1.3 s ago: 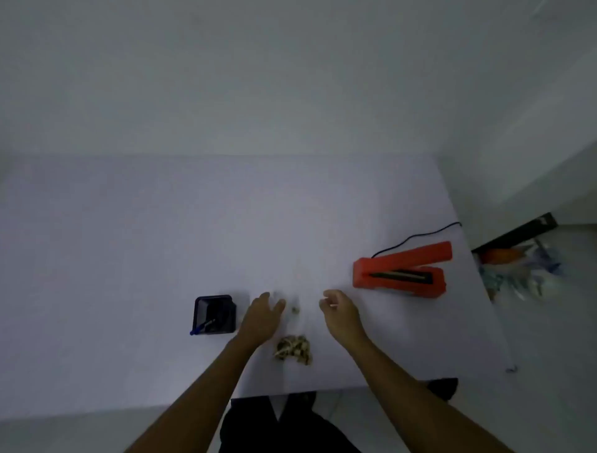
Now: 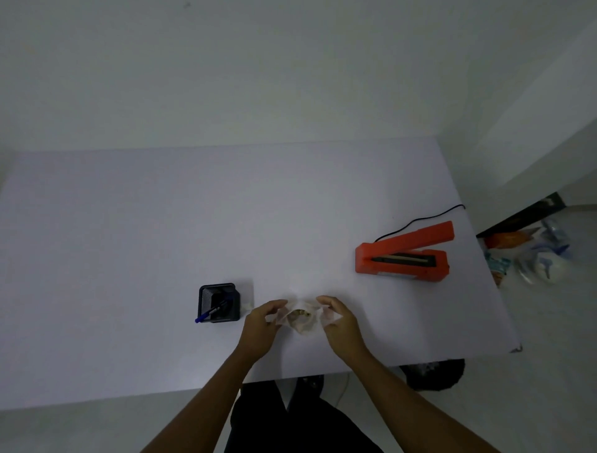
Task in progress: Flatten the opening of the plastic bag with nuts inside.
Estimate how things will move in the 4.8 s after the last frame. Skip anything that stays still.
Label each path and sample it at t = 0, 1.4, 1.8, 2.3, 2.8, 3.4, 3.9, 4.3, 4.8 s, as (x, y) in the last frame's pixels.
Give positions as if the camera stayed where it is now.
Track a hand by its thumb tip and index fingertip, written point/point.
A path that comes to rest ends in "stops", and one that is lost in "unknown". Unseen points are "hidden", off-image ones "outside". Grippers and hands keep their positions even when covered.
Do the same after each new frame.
clear plastic bag of nuts: (301, 318) (304, 326) (310, 310) (309, 306) (313, 308) (317, 301) (315, 312) (315, 310) (322, 315)
left hand: (279, 319)/(284, 304) (286, 327)/(282, 327) (315, 339)/(301, 332) (331, 368)/(314, 333) (323, 380)/(310, 339) (314, 388)/(303, 345) stops
right hand: (321, 320)/(315, 302) (317, 331)/(322, 339) (316, 331)/(320, 337) (325, 306)/(313, 314) (347, 281)/(335, 286) (301, 304)/(288, 314) (347, 265)/(334, 267) (314, 321)/(300, 325) (364, 279)/(349, 280)

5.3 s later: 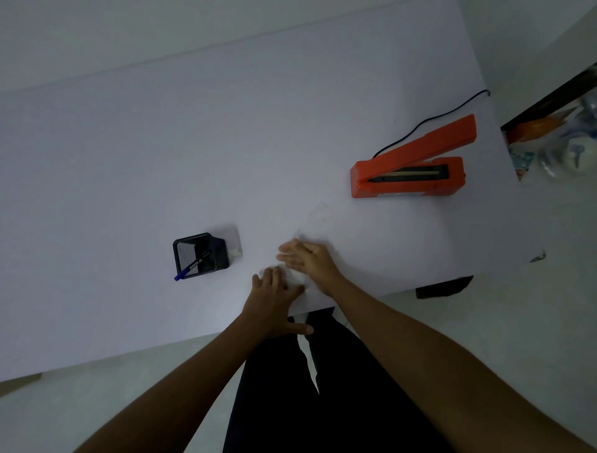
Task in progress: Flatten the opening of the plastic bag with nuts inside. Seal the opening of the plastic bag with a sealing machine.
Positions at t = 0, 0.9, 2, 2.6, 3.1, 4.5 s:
clear plastic bag of nuts: (312, 234) (306, 254) (303, 256) (389, 227) (414, 218) (412, 216)
left hand: (311, 329)/(301, 283) (310, 330)/(299, 284) (302, 234)/(282, 216) (379, 202)/(384, 210) (404, 184)/(411, 194) (399, 180)/(401, 187)
right hand: (293, 242)/(282, 250) (358, 207)/(345, 209) (326, 226)/(326, 229) (423, 198)/(417, 206) (440, 183)/(435, 193) (437, 185)/(434, 191)

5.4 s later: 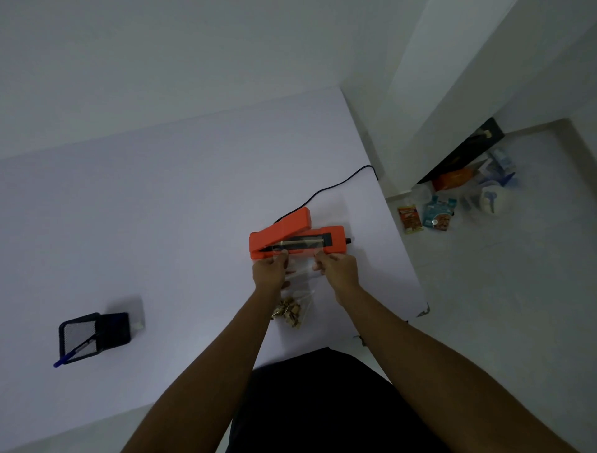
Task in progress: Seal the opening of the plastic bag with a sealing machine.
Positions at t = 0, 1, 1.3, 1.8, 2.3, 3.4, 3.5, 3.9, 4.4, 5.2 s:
right hand: (318, 254)/(316, 260) (349, 221)/(351, 241) (339, 202)/(345, 224) (310, 209)/(322, 217) (334, 223)/(343, 232) (336, 228)/(338, 241) (336, 228)/(338, 240) (336, 228)/(338, 240) (336, 227)/(339, 240) (300, 207)/(288, 209)

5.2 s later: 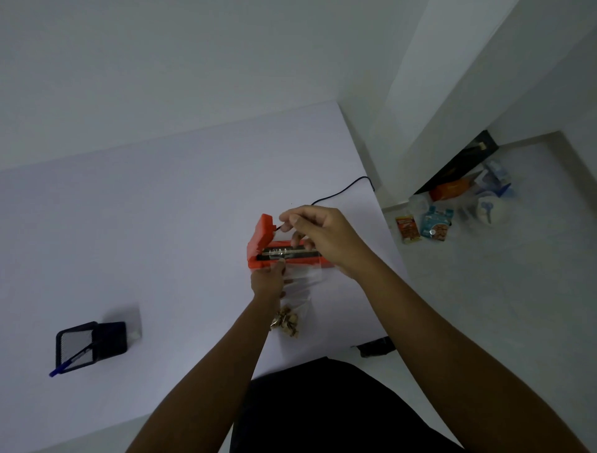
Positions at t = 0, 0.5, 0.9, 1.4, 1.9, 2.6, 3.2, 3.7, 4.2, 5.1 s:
clear plastic bag of nuts: (296, 295) (297, 294) (297, 295) (298, 296) (299, 296) (300, 296) (303, 294) (303, 291) (311, 290) (304, 292)
left hand: (282, 264)/(282, 266) (282, 265)/(281, 266) (281, 259)/(284, 259) (281, 263)/(284, 266) (278, 260)/(275, 258) (270, 255)/(273, 253) (271, 254)/(275, 252) (264, 249)/(273, 255) (274, 249)/(279, 253) (279, 256)/(287, 258)
right hand: (295, 217)/(284, 219) (336, 259)/(328, 257) (337, 259)/(329, 258) (335, 258)/(328, 256) (335, 258)/(328, 256) (334, 259)/(327, 257) (332, 259)/(326, 257) (330, 258)/(323, 256) (338, 258)/(330, 257) (332, 266)/(325, 257)

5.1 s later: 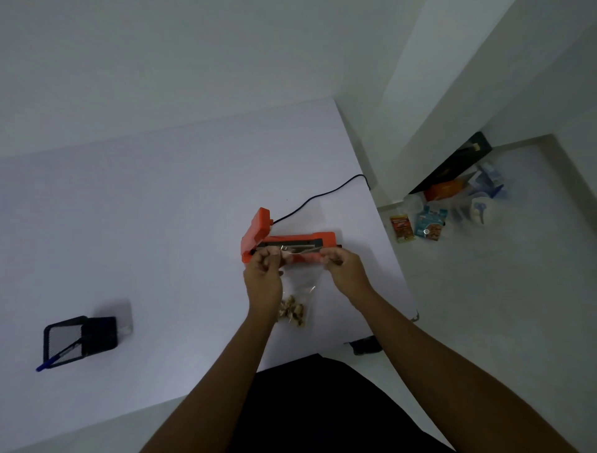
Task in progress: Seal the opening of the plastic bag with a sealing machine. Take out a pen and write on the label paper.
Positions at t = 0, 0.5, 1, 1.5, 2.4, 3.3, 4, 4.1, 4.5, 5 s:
clear plastic bag of nuts: (298, 288) (239, 304) (182, 294) (192, 286) (168, 292) stops
black mesh pen holder: (80, 339) (80, 339) (80, 339) (80, 339) (80, 339) (60, 296) (73, 291) (74, 290) stops
blue marker pen: (60, 355) (60, 355) (60, 355) (60, 355) (59, 346) (13, 312) (60, 329) (60, 329) (76, 316) (101, 303)
left hand: (274, 252)/(282, 253) (186, 275)/(193, 274) (132, 252)/(137, 251) (180, 311)/(170, 304) (26, 325)/(16, 321) (13, 301)/outside (25, 298)/(28, 305) (24, 298)/(28, 305) (24, 298)/(27, 304) (21, 298)/(26, 293)
right hand: (327, 263)/(320, 253) (260, 311)/(251, 302) (210, 296)/(207, 296) (200, 291)/(204, 285) (53, 353)/(45, 351) (19, 306)/(12, 296) (76, 325)/(74, 320) (75, 330)/(78, 323) (81, 316)/(93, 293) (101, 305)/(120, 287)

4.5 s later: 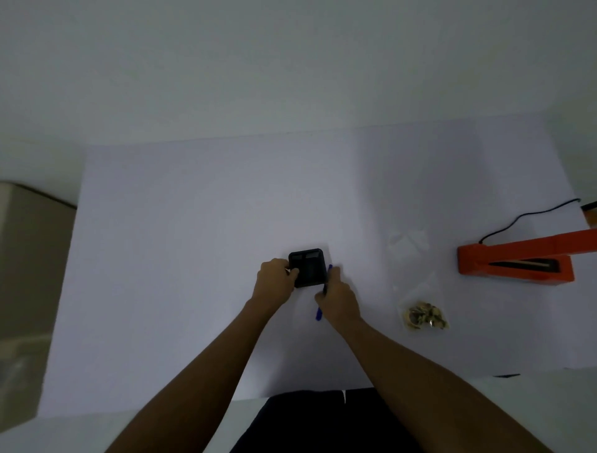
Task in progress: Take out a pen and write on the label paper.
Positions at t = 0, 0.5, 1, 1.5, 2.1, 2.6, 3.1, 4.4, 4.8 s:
blue marker pen: (325, 291) (344, 284) (359, 261) (373, 294) (418, 285) (400, 324) (406, 321) (363, 319) (361, 321)
small blue pen cap: hidden hidden hidden (345, 306) hidden hidden hidden (310, 308) (310, 307)
left hand: (295, 268)/(291, 274) (295, 268)/(289, 264) (313, 267)/(309, 258) (351, 306)/(342, 315) (304, 305)/(306, 317) (308, 307)/(306, 313) (323, 319)/(314, 305) (337, 317)/(337, 323) (339, 312)/(336, 314)
right hand: (323, 292)/(328, 272) (338, 285)/(351, 272) (359, 273)/(353, 270) (360, 276)/(368, 299) (407, 265)/(408, 288) (396, 299)/(384, 326) (401, 300)/(385, 319) (350, 305)/(346, 313) (352, 309)/(350, 324)

